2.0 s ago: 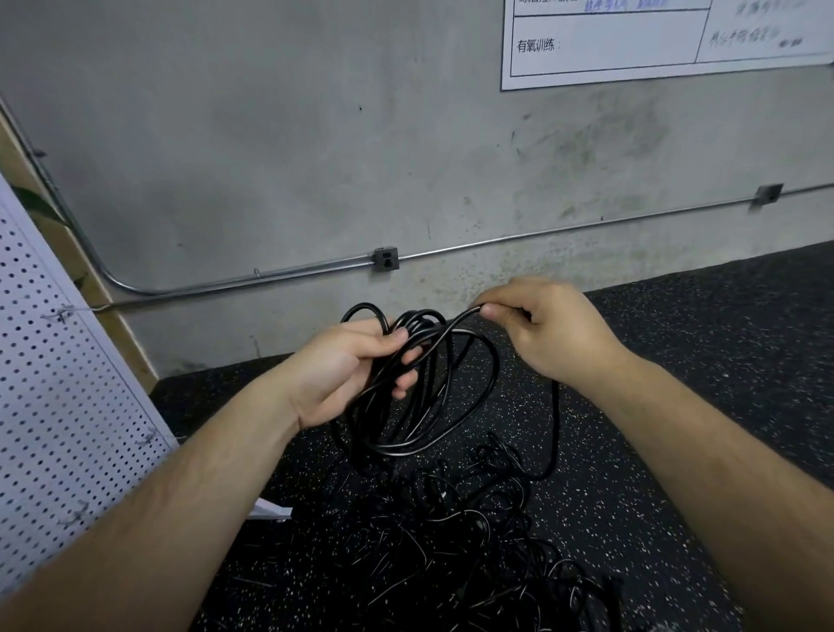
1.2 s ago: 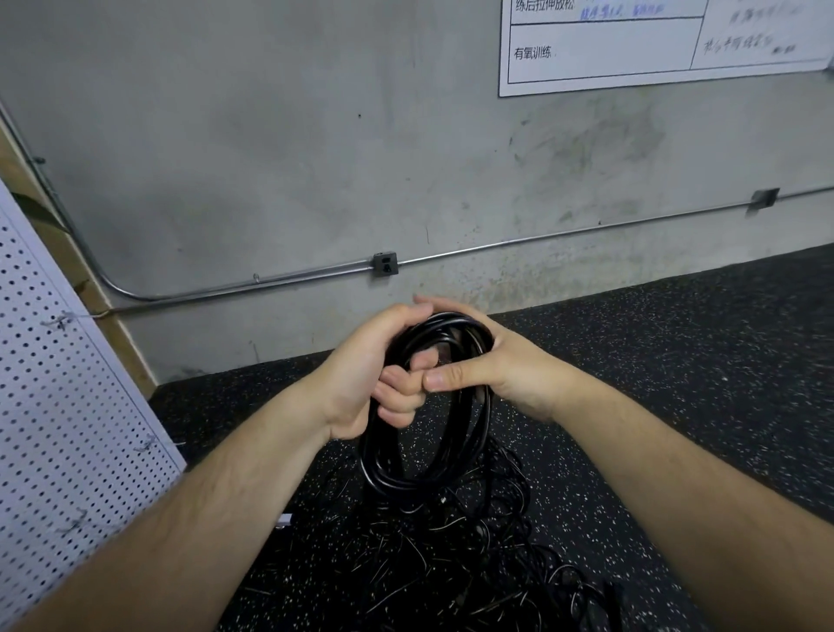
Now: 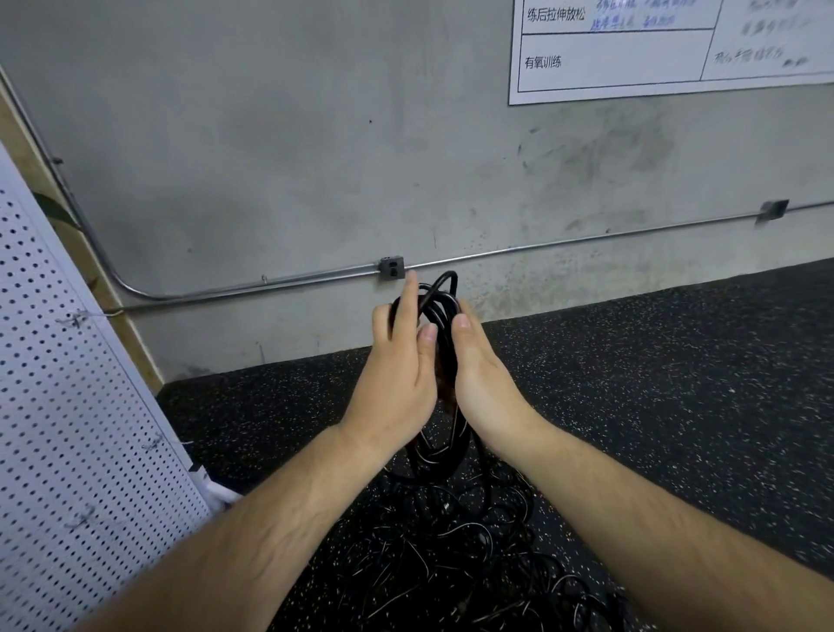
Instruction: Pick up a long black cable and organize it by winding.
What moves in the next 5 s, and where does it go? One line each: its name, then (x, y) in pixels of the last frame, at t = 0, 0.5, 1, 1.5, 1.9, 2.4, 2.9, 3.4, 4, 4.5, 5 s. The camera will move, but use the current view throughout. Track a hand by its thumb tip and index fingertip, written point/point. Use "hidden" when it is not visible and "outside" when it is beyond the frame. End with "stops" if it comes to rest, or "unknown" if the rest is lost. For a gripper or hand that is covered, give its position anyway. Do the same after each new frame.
long black coiled cable: (434, 371) (427, 370) (424, 380) (402, 380) (410, 377) (416, 358) (406, 350) (345, 309) (343, 306) (393, 346) (302, 309)
left hand: (432, 322)/(412, 266) (415, 299)/(397, 249) (415, 291)/(421, 306) (389, 288)/(397, 308) (399, 294)/(403, 306) (396, 281)/(407, 283) (402, 311)/(408, 319) (322, 272)/(332, 280) (336, 284)/(333, 298) (418, 325)/(424, 321) (306, 273)/(310, 282)
right hand: (460, 311)/(448, 286) (447, 304)/(434, 277) (435, 321)/(433, 290) (353, 423)/(449, 310) (374, 396)/(450, 313) (405, 372)/(422, 341) (381, 390)/(405, 316) (428, 429)/(419, 439) (443, 368)/(430, 371) (419, 334)/(438, 332) (474, 394)/(479, 396)

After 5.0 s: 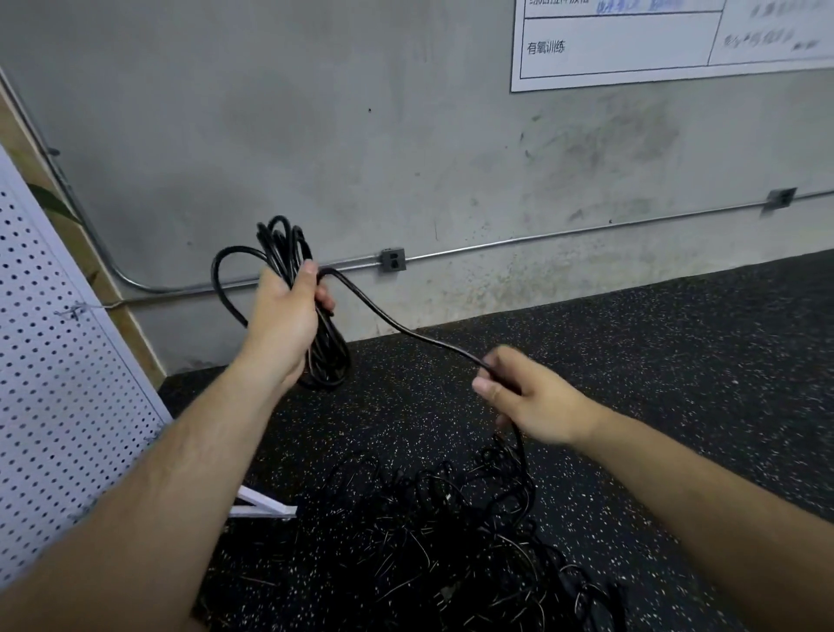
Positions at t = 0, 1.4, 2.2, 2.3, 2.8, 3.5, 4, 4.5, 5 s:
long black coiled cable: (300, 300) (437, 386) (360, 318) (363, 320) (386, 326) (390, 321) (330, 296) (356, 331) (407, 370)
left hand: (304, 263)/(309, 272) (454, 326)/(456, 353) (359, 274)/(352, 299) (362, 282)/(357, 297) (390, 285)/(393, 293) (394, 276)/(401, 277) (329, 257)/(338, 263) (377, 313)/(380, 319) (425, 342)/(424, 353)
right hand: (475, 384)/(481, 387) (449, 313)/(501, 340) (484, 341)/(479, 359) (478, 326)/(468, 341) (437, 348)/(446, 371) (429, 334)/(438, 359) (442, 442)/(452, 448) (430, 380)/(418, 378) (442, 333)/(465, 336)

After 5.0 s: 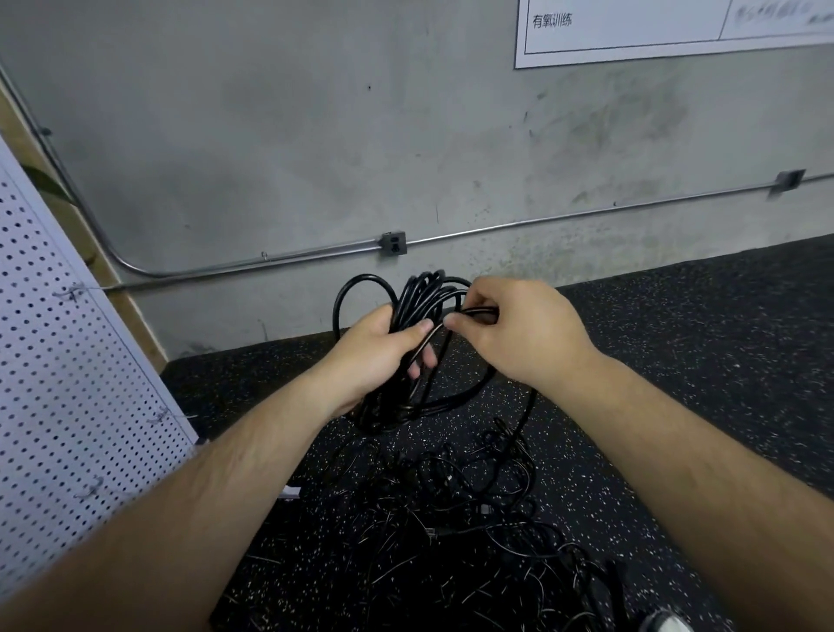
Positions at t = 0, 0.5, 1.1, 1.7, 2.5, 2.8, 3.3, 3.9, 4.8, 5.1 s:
long black coiled cable: (410, 349) (409, 333) (349, 291) (395, 307) (430, 328) (422, 337) (431, 341) (443, 340) (367, 288) (340, 275)
left hand: (429, 321)/(427, 332) (423, 281)/(404, 307) (342, 234)/(332, 270) (383, 248)/(360, 284) (427, 284)/(410, 310) (405, 265)/(416, 312) (426, 290)/(421, 306) (434, 287)/(433, 226) (344, 245)/(355, 258) (309, 236)/(319, 248)
right hand: (446, 311)/(469, 314) (473, 309)/(490, 316) (481, 310)/(462, 328) (434, 298)/(425, 313) (448, 335)/(456, 336) (445, 347)/(452, 337) (445, 293)/(446, 296) (491, 251)/(447, 281) (419, 379)/(422, 382) (452, 409)/(456, 399)

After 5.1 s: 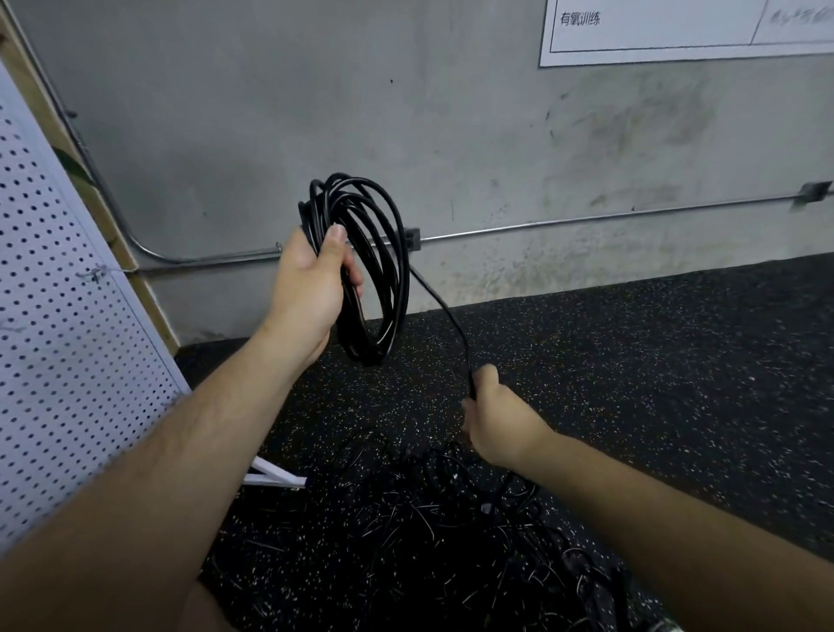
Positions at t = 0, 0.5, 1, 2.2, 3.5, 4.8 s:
long black coiled cable: (362, 267) (401, 302) (439, 348) (430, 345) (391, 318) (473, 378)
left hand: (335, 227)/(344, 239) (404, 267)/(410, 273) (457, 305)/(468, 310) (432, 280)/(444, 293) (417, 278)/(422, 294) (460, 370)/(458, 348)
right hand: (467, 408)/(471, 398) (417, 357)/(434, 351) (453, 296)/(476, 317) (498, 289)/(502, 300) (441, 373)/(433, 354) (507, 347)/(516, 346)

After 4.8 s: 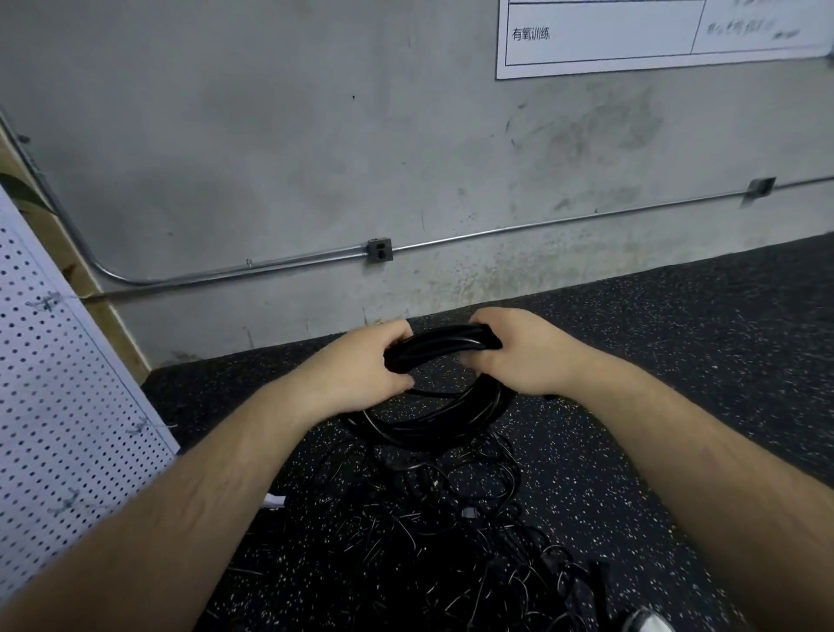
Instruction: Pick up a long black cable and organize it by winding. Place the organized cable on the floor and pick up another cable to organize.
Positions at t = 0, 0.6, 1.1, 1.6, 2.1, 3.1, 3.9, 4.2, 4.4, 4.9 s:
long black coiled cable: (430, 384) (426, 400) (413, 349) (402, 360) (403, 345) (253, 398) (249, 544) (301, 596) (309, 610) (328, 598)
left hand: (417, 378)/(414, 357) (396, 372)/(407, 374) (417, 337)/(350, 285) (385, 316)/(377, 320) (393, 294)/(357, 259) (255, 371)/(244, 316) (259, 544)/(247, 539) (307, 606)/(292, 597) (311, 624)/(297, 610) (327, 610)/(319, 598)
right hand: (460, 353)/(468, 351) (446, 380)/(437, 347) (436, 314)/(433, 317) (394, 315)/(423, 316) (429, 286)/(419, 282) (284, 346)/(281, 338) (277, 532)/(280, 539) (320, 589)/(322, 603) (324, 598)/(323, 612) (341, 583)/(343, 594)

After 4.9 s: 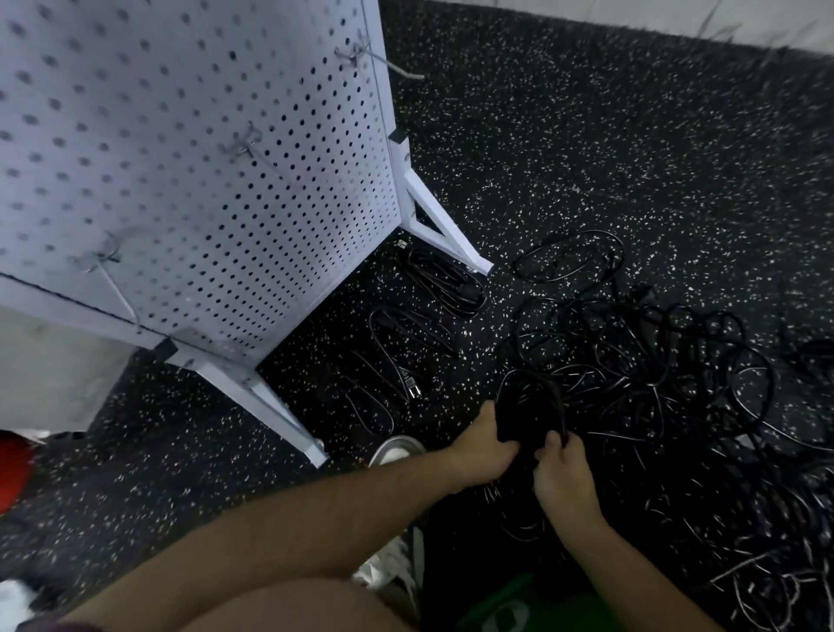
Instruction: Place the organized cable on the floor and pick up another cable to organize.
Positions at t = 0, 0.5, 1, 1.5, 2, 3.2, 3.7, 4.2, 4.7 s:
long black coiled cable: (529, 437) (495, 430) (444, 411) (282, 477) (293, 463) (297, 528) stops
short black power cord: (401, 354) (401, 354) (401, 354) (401, 354) (401, 354) (401, 354) (387, 352) stops
left hand: (518, 441)/(508, 415) (489, 439)/(472, 404) (462, 419)/(453, 403) (290, 470)/(283, 450) (295, 455)/(286, 456) (368, 387)/(335, 382) (399, 343)/(376, 358) (365, 375)/(367, 372) (389, 362)/(388, 354)
right hand: (550, 430)/(542, 435) (509, 422)/(508, 426) (473, 398)/(464, 395) (306, 441)/(321, 425) (325, 439)/(336, 431) (392, 340)/(417, 304) (387, 387)/(382, 359) (412, 348)/(426, 337) (403, 375)/(397, 365)

